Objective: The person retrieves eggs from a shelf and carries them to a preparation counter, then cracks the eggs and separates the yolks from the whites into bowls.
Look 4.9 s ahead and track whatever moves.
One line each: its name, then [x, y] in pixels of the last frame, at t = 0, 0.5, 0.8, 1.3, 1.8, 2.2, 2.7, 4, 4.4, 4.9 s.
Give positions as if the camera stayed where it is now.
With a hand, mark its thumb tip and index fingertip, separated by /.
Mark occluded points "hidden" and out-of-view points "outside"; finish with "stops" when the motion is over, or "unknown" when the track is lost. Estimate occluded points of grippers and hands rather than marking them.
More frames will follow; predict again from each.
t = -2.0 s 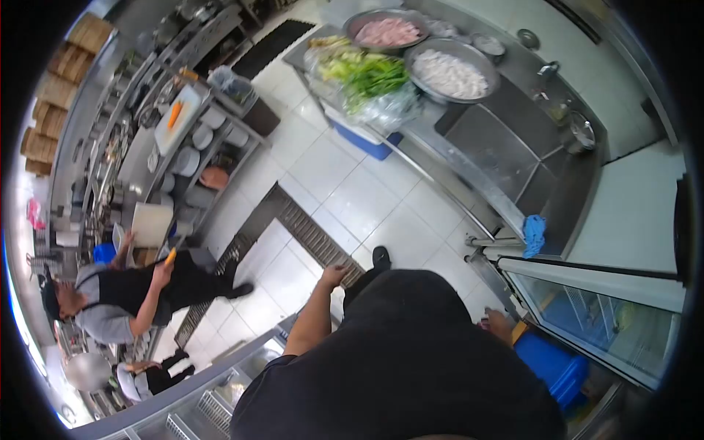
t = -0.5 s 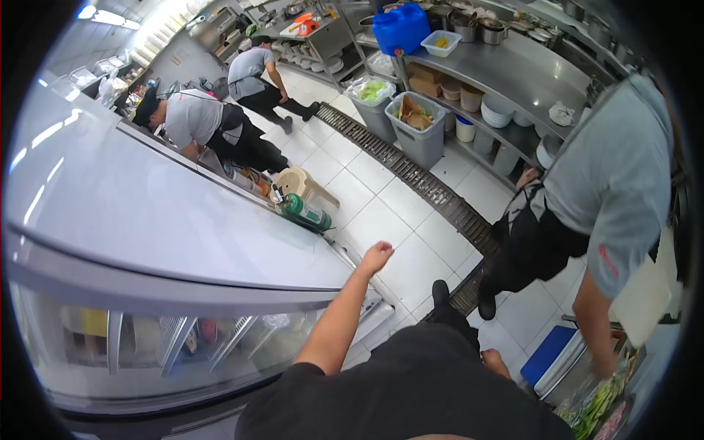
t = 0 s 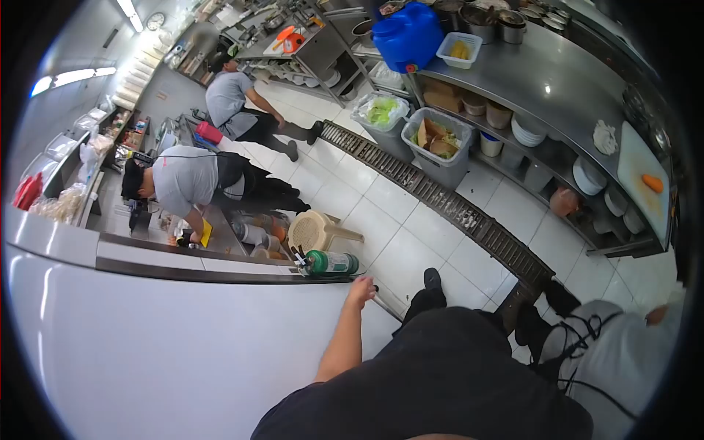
left hand: [374, 277]/[373, 277] [362, 172]/[363, 173] [325, 233]/[329, 239] [318, 204]/[321, 208] [277, 177]/[280, 182] [272, 165]/[277, 170] [221, 154]/[223, 158] [216, 119]/[217, 121] [206, 98]/[207, 100] [213, 98]/[214, 100]
right hand: [500, 332]/[501, 333] [478, 234]/[479, 239] [442, 176]/[445, 179] [347, 116]/[350, 116] [277, 104]/[281, 103] [233, 104]/[236, 105] [217, 119]/[219, 120] [225, 87]/[227, 87] [236, 71]/[239, 71] [232, 76]/[234, 75]

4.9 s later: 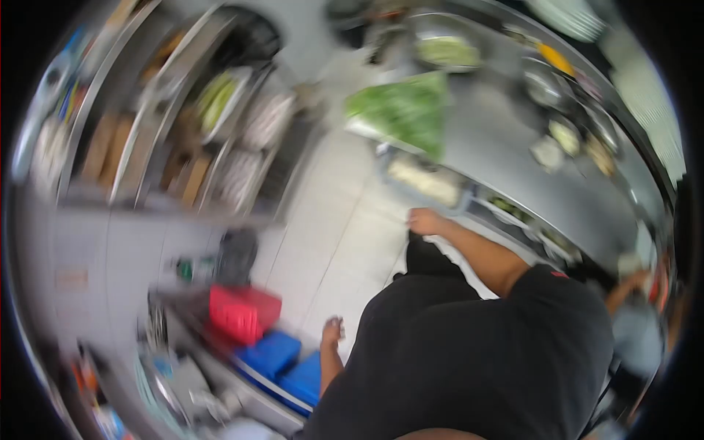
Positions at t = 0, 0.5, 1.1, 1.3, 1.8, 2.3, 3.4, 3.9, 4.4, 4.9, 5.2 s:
handful of three white eggs: hidden hidden [239, 157] hidden hidden hidden hidden hidden hidden hidden [238, 181]
left hand: [342, 317]/[338, 316] [299, 254]/[294, 255] [248, 199]/[243, 196] [245, 182]/[238, 180] [253, 176]/[243, 174] [251, 180]/[243, 177] [224, 188]/[232, 189] [238, 182]/[237, 188] [249, 188]/[246, 185] stops
right hand: [408, 229]/[413, 225] [354, 214]/[357, 212] [266, 168]/[268, 168] [240, 165]/[240, 161] [245, 176]/[243, 166] [244, 171]/[241, 165] [247, 191]/[247, 186] [234, 180]/[242, 175] [228, 184]/[233, 181] stops

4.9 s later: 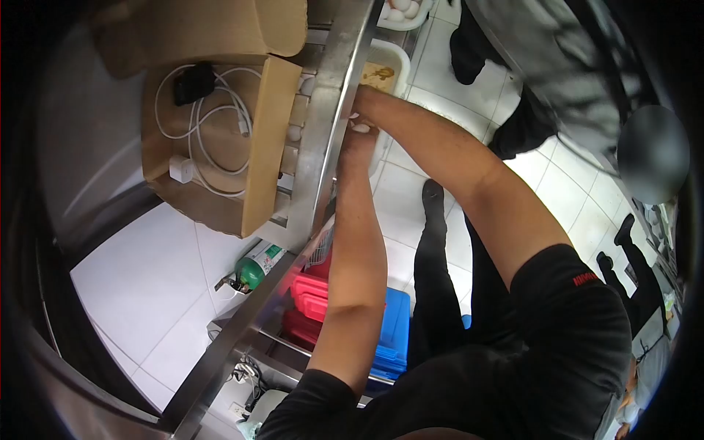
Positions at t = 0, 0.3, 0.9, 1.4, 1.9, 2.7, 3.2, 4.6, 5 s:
handful of four white eggs: [360, 128] [360, 126] [356, 123] [358, 123] [372, 149] [369, 144] [376, 133] [348, 146] [353, 147]
handful of three white eggs: hidden [362, 111] [359, 103] [363, 94] [392, 95] [412, 101] [416, 94] hidden [351, 100]
left hand: [381, 120]/[357, 112] [375, 126]/[361, 116] [374, 122]/[362, 114] [373, 125]/[362, 119] [351, 143]/[358, 133] [332, 142]/[358, 116] [342, 124]/[365, 118] [311, 136]/[322, 125] [325, 140]/[333, 131]
right hand: [324, 129]/[324, 117] [334, 130]/[332, 119] [338, 120]/[345, 117] [336, 110]/[336, 111] [376, 80]/[357, 98] [413, 81]/[379, 98] [413, 80]/[382, 91] [354, 105]/[350, 90] [363, 113]/[355, 91]

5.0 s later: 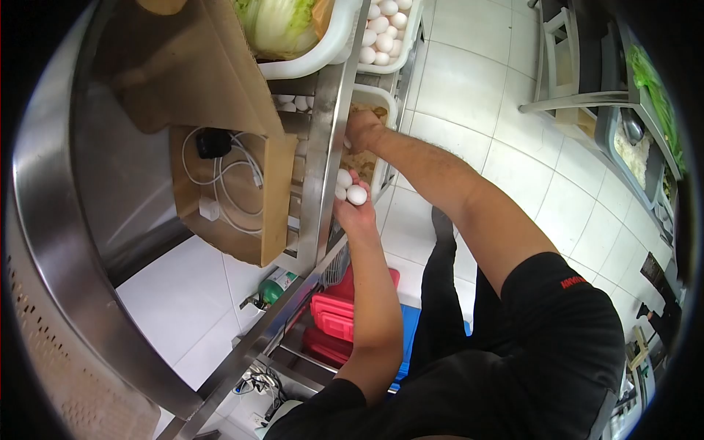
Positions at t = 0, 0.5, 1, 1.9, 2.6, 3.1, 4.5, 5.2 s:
handful of four white eggs: [349, 188] [358, 202] [571, 367] hidden hidden hidden hidden hidden
handful of three white eggs: [348, 143] [357, 130] [611, 305] [643, 372] [650, 373] hidden hidden hidden
left hand: [327, 182]/[334, 173] [332, 189]/[345, 177] [527, 292]/[539, 284] unknown
right hand: [360, 153]/[353, 132] [352, 152]/[359, 130] [635, 289]/[617, 297] [650, 372]/[646, 366] [609, 386]/[604, 383] unknown

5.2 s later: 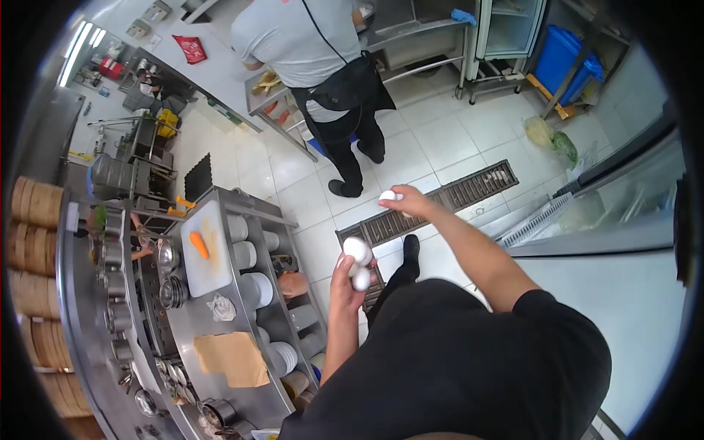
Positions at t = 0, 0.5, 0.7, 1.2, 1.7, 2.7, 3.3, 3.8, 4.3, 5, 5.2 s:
handful of four white eggs: [359, 262] [408, 115] [409, 80] [390, 36] [340, 10] [335, 17] stops
handful of three white eggs: [391, 196] [493, 162] [518, 154] [425, 26] [350, 10] stops
white egg: hidden hidden hidden hidden hidden outside [354, 3] outside outside [341, 2] [341, 5]
left hand: [350, 255]/[360, 244] [403, 95]/[411, 101] [404, 63]/[410, 69] [384, 20]/[387, 28] outside/[339, 4] [340, 13]/[330, 11] [341, 15]/[337, 12] outside outside outside/[340, 3] [344, 3]/[339, 7]
right hand: [381, 204]/[389, 204] [516, 167]/[519, 181] [510, 141]/[517, 153] [415, 10]/[418, 15] outside [348, 1]/outside [354, 3]/[353, 4] outside outside [345, 1]/[340, 4] [345, 4]/[340, 6]

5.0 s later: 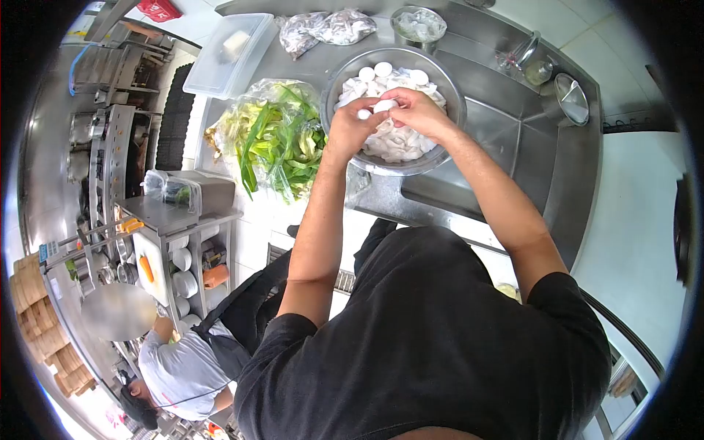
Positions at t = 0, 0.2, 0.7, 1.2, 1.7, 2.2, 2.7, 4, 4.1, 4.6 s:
left hand: [388, 116]/[381, 104] [385, 116]/[377, 106] [386, 111]/[380, 102] [394, 116]/[389, 108] [393, 111]/[390, 104] [394, 112]/[389, 106] [393, 109]/[386, 104] [391, 106]/[387, 102] [390, 106]/[386, 101] [387, 100]/[385, 98]
right hand: [391, 113]/[381, 104] [388, 114]/[382, 104] [390, 110]/[386, 97] [398, 114]/[394, 104] [399, 111]/[394, 99] [397, 111]/[391, 102] [397, 108]/[390, 101] [400, 107]/[390, 101] stops

